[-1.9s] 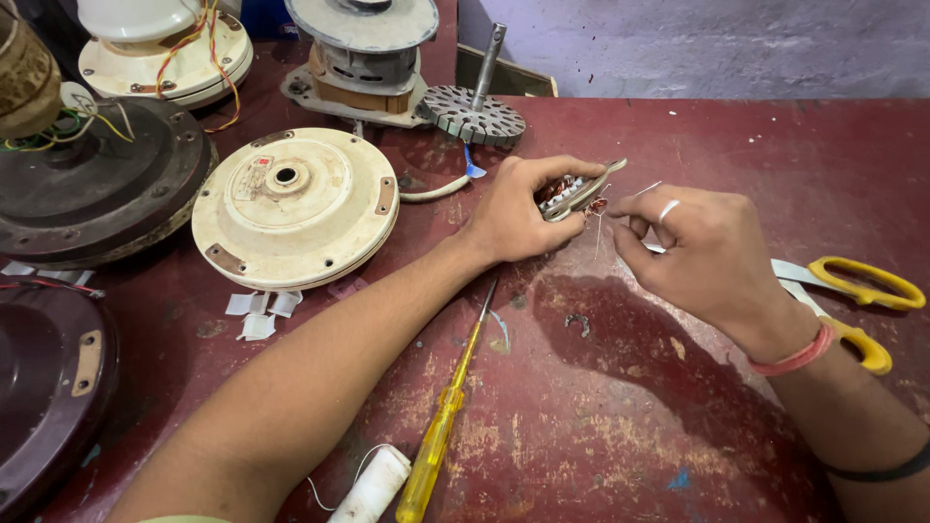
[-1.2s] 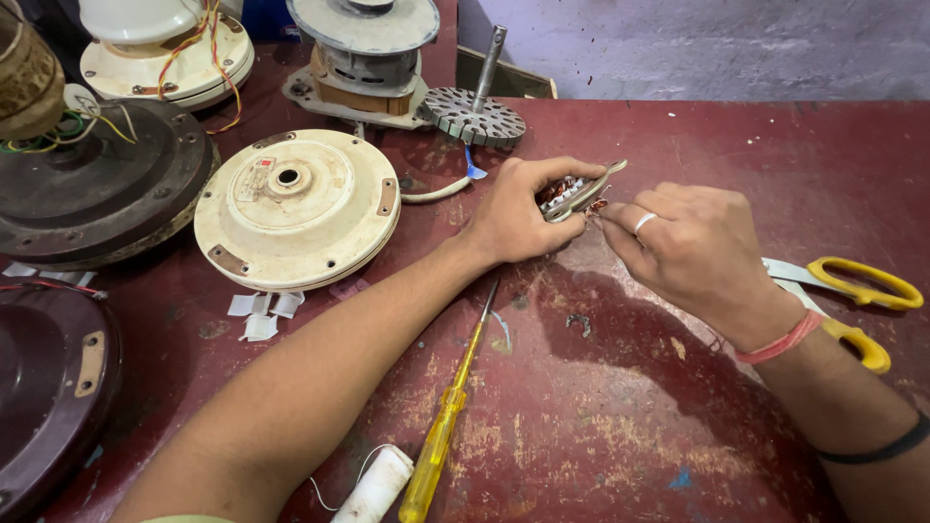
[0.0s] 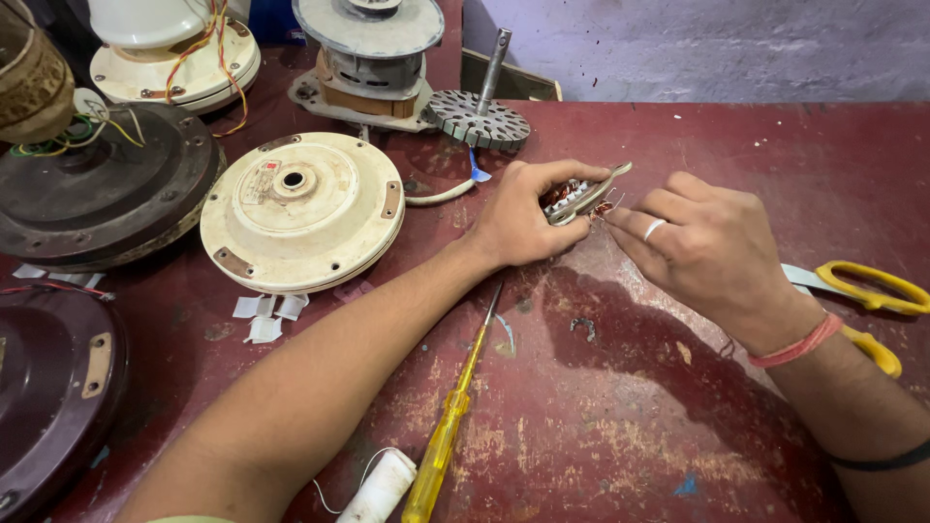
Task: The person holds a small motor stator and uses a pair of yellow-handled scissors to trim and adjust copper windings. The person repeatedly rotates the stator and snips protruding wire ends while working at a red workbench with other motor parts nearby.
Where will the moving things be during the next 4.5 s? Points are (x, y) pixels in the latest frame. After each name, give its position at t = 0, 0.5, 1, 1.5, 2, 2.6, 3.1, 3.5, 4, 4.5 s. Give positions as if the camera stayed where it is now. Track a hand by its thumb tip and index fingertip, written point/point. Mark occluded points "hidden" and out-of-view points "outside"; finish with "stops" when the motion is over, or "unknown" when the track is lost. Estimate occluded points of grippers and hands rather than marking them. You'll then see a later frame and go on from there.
right hand: (614, 233)/(616, 221) (612, 218)/(616, 229) (634, 213)/(631, 202) (612, 231)/(611, 215) (613, 218)/(609, 223) (619, 226)/(619, 215) (610, 229)/(618, 218) (612, 231)/(619, 215) (608, 230)/(625, 221) (616, 226)/(625, 230)

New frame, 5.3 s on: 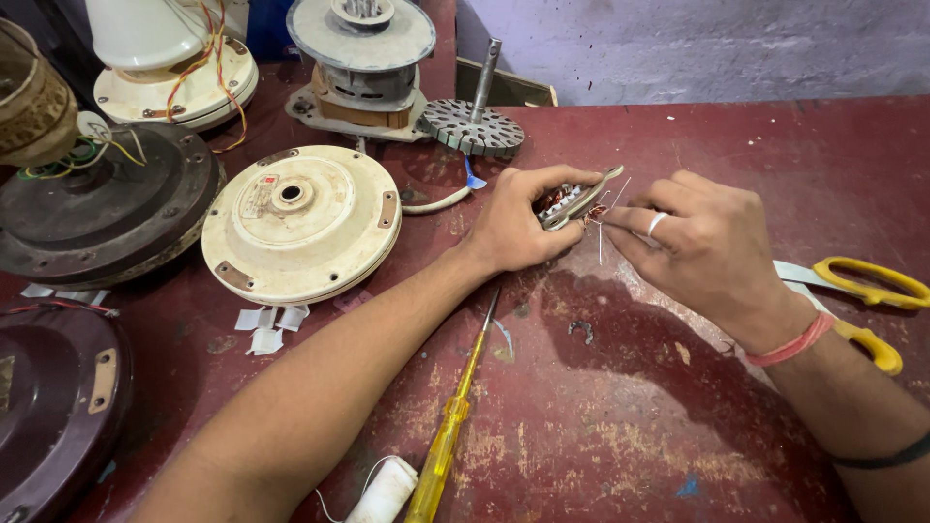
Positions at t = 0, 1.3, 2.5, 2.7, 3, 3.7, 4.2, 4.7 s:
right hand: (608, 227)/(610, 218) (611, 230)/(613, 220) (617, 223)/(620, 217) (607, 233)/(612, 224) (607, 237)/(615, 229) (612, 230)/(608, 237) (610, 235)/(613, 223) (607, 237)/(613, 228)

